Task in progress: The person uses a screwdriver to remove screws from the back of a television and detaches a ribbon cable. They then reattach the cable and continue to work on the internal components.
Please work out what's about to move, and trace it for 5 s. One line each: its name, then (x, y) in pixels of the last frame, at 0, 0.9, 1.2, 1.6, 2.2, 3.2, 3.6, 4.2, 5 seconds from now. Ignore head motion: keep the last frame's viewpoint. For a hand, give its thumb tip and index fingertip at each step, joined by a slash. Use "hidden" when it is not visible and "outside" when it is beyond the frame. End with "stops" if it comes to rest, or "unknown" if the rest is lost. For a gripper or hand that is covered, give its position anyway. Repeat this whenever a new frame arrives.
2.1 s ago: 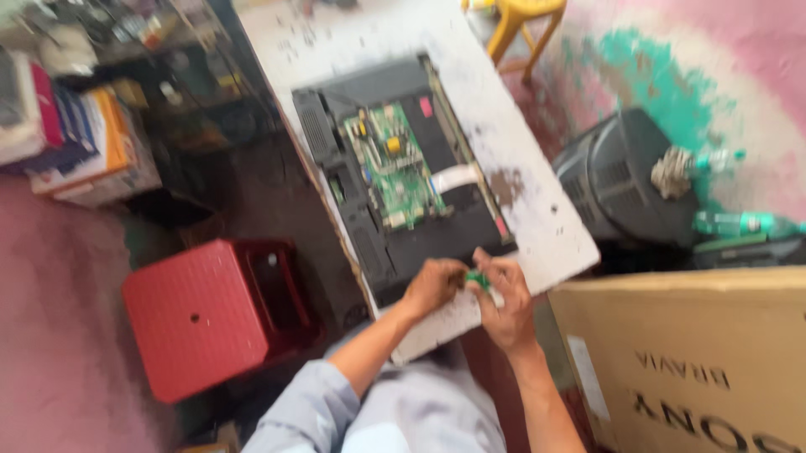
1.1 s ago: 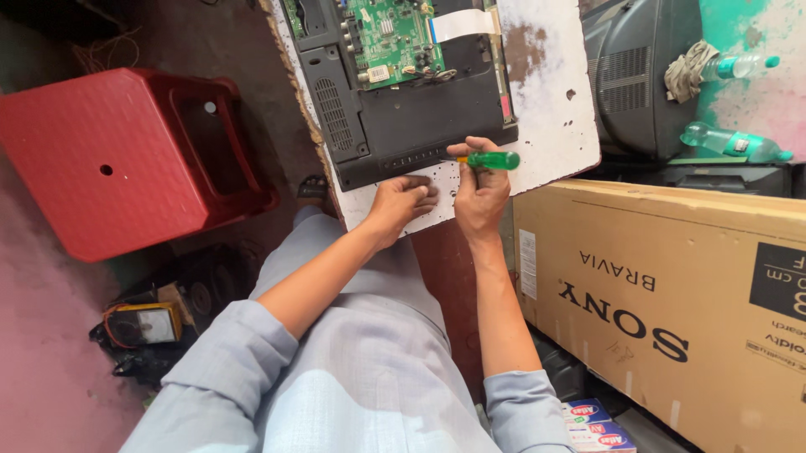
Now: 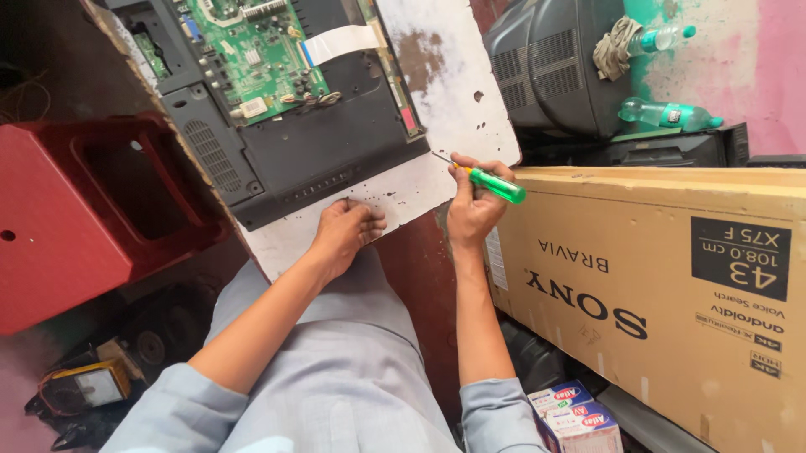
green-handled screwdriver: (484, 179) (472, 157) (463, 149) (470, 147) (481, 144) (495, 150) (498, 151) (565, 183) (417, 204)
left hand: (366, 208)/(369, 209) (421, 178)/(421, 158) (440, 148)/(450, 139) (448, 138)/(441, 139) (438, 150)/(445, 140) (446, 146)/(450, 145) (450, 149)/(453, 148) (459, 153)/(451, 152) (311, 220)/(323, 216)
right hand: (461, 166)/(481, 163) (453, 153)/(470, 146) (449, 148)/(456, 129) (473, 108)/(470, 139) (476, 149)/(489, 126) (475, 147)/(492, 127) (471, 149)/(498, 132) (542, 174)/(567, 162) (407, 211)/(419, 188)

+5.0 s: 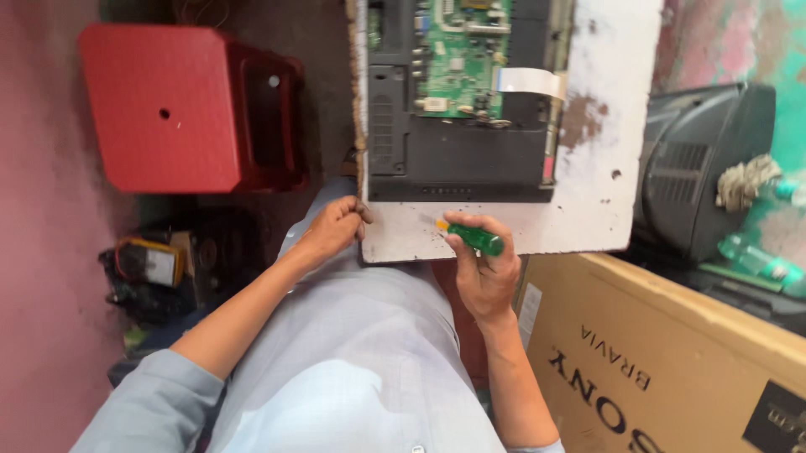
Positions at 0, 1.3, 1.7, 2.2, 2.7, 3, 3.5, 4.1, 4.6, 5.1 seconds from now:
green-handled screwdriver: (463, 233) hidden (357, 175) hidden hidden hidden (368, 192) (403, 182) stops
left hand: (358, 219)/(368, 218) (371, 191)/(372, 187) (373, 189)/(375, 180) (373, 189)/(375, 178) (370, 190)/(388, 172) (366, 188)/(383, 176) (376, 187)/(386, 175) (352, 199)/(342, 185) (362, 206)/(371, 197) (363, 210)/(372, 194)
right hand: (452, 236)/(469, 220) (364, 177)/(363, 188) (342, 191)/(338, 169) (364, 199)/(346, 179) (376, 206)/(339, 179) (375, 202)/(337, 173) (379, 191)/(341, 167) (386, 185)/(380, 163) (375, 190)/(378, 178) (379, 191)/(383, 160)

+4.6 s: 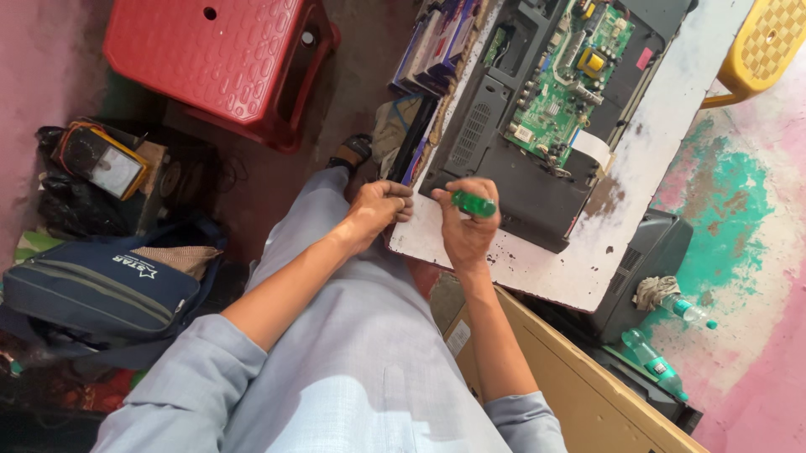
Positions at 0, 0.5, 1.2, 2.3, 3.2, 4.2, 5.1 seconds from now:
green-handled screwdriver: (466, 201) (470, 198) (469, 202) (559, 224) (560, 115) outside outside
left hand: (404, 200)/(410, 194) (402, 204)/(412, 191) (405, 204)/(415, 193) (355, 160)/(376, 154) outside outside outside
right hand: (442, 193)/(454, 184) (445, 195)/(462, 169) (451, 197)/(463, 180) (548, 212)/(544, 206) (558, 110)/(628, 116) outside outside

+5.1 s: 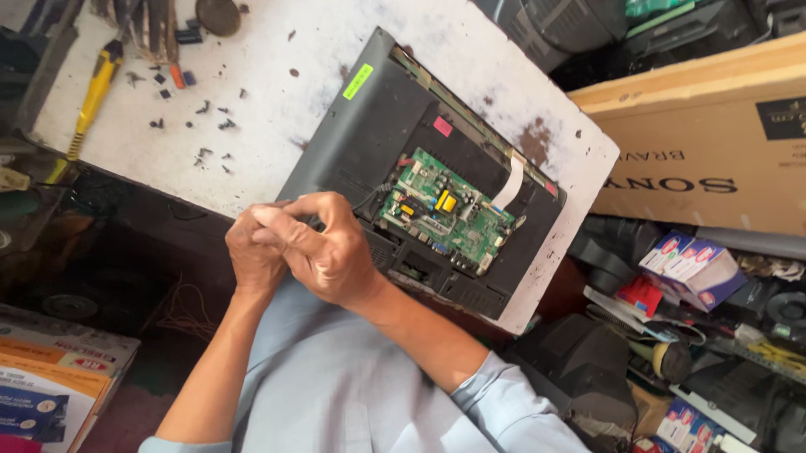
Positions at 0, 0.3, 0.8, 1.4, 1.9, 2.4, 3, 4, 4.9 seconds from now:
green-handled screwdriver: (315, 224) (304, 212) (311, 215) (287, 221) (301, 221) (279, 216) (277, 218) (289, 213) (319, 215)
left hand: (292, 212)/(280, 213) (299, 210)/(287, 205) (297, 213)/(284, 204) (300, 218)/(284, 200) (284, 221)/(274, 229) (281, 215)/(274, 220) (276, 215)/(275, 218) (283, 217)/(282, 219) (283, 245)/(274, 225)
right hand: (266, 237)/(262, 212) (300, 243)/(273, 225) (302, 227)/(273, 223) (281, 231)/(253, 215) (295, 220)/(281, 172) (288, 223)/(277, 191) (291, 225)/(271, 195) (281, 221)/(280, 197) (300, 224)/(287, 203)

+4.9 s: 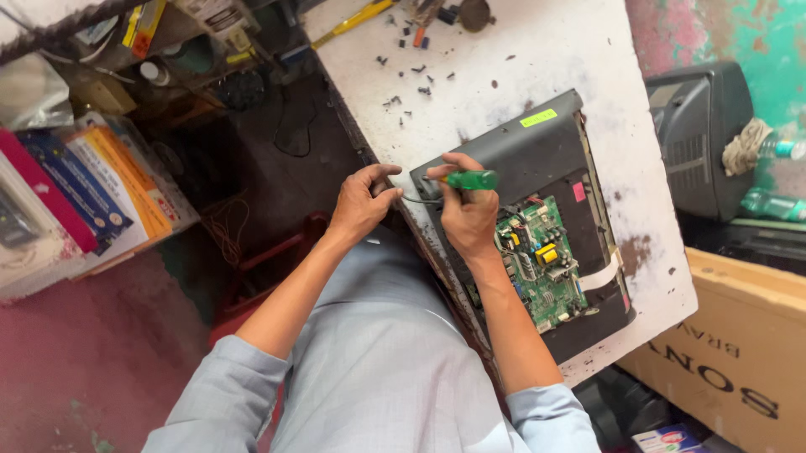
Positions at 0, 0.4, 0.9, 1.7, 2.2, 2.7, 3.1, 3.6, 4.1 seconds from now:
green-handled screwdriver: (462, 180) (466, 193) (485, 197) (648, 180) (558, 111) (539, 111) (552, 94) (566, 82) hidden
left hand: (398, 193)/(400, 173) (399, 192)/(398, 178) (421, 173)/(430, 174) (451, 51)/(459, 51) (473, 59)/(481, 52) (501, 107)/(510, 99) (502, 110)/(517, 99) (505, 111)/(490, 120) (524, 127)/(528, 112)
right hand: (440, 179)/(446, 154) (446, 192)/(454, 171) (456, 192)/(472, 175) (629, 161)/(640, 159) (539, 96)/(546, 93) (517, 93)/(535, 100) (533, 80)/(563, 70) (562, 61)/(555, 68) (529, 94)/(561, 64)

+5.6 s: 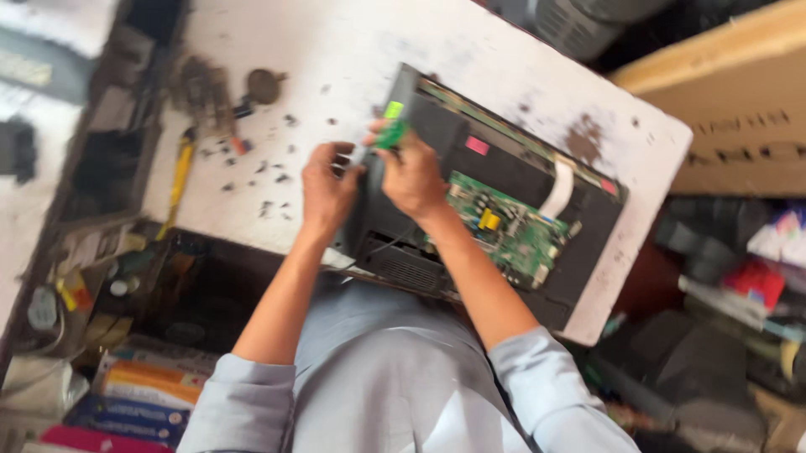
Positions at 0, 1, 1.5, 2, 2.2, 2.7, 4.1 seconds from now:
green-handled screwdriver: (388, 137) (375, 130) (438, 119) (459, 82) (450, 78) (429, 79) (434, 63)
left hand: (359, 167)/(349, 150) (358, 154)/(355, 147) (353, 147)/(348, 153) (282, 133)/(273, 130) (290, 130)/(279, 129) (411, 95)/(415, 90) (417, 84)/(425, 76)
right hand: (380, 145)/(375, 124) (357, 144)/(359, 120) (405, 118)/(419, 100) (429, 77)/(433, 74) (422, 72)/(427, 72) (400, 77)/(415, 60) (430, 75)/(465, 7)

